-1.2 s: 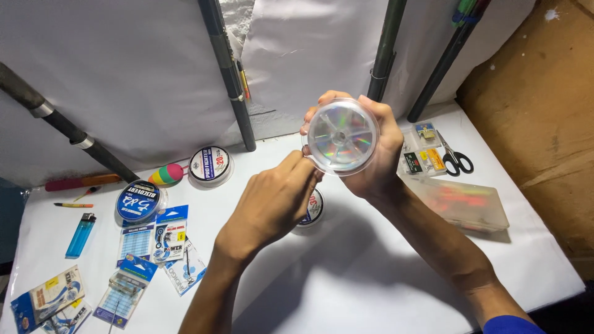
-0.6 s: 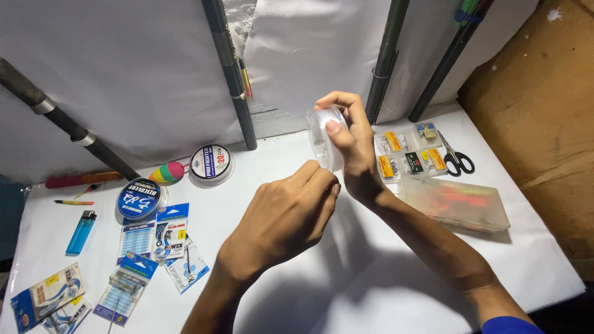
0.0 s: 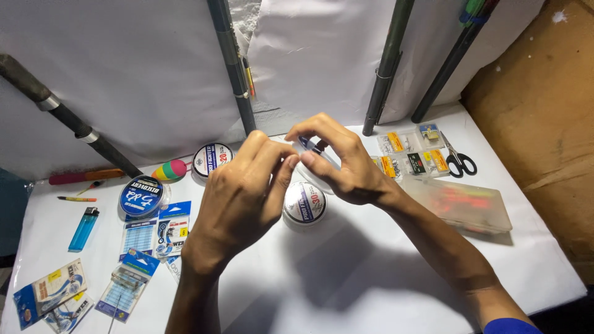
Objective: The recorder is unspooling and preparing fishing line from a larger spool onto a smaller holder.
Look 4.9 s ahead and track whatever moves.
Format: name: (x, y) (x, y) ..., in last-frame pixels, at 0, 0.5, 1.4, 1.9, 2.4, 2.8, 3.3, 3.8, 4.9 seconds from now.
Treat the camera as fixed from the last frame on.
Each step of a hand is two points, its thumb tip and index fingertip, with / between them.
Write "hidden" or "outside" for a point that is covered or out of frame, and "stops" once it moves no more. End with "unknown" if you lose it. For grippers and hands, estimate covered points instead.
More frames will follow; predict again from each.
clear plastic fishing line spool: (315, 164) (315, 173) (340, 155) (333, 148) (320, 146) (311, 160) (334, 162) (347, 145) (323, 142)
left hand: (291, 159)/(291, 156) (281, 152)/(282, 149) (310, 179)/(308, 172) (335, 207)/(339, 200) (330, 197)/(331, 195) (300, 168)/(305, 171) (287, 140)/(293, 150) (309, 155)/(313, 161) (323, 181)/(325, 188)
right hand: (305, 159)/(290, 142) (321, 169)/(300, 140) (371, 129)/(329, 108) (356, 131)/(324, 104) (324, 151)/(310, 117) (314, 161)/(297, 133) (350, 137)/(302, 130) (383, 108)/(328, 103) (311, 146)/(306, 114)

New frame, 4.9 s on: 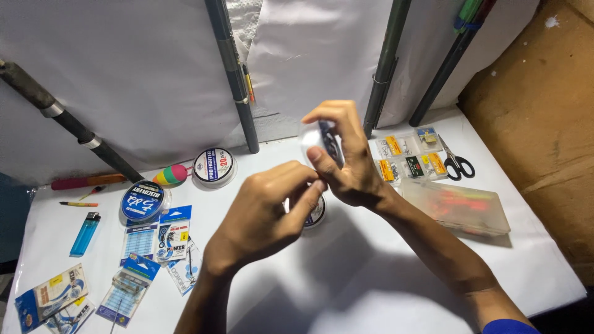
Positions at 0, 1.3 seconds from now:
clear plastic fishing line spool: (321, 147) (346, 149)
left hand: (321, 185)/(323, 191) (305, 164)/(303, 174)
right hand: (309, 151)/(304, 119) (375, 105)/(323, 110)

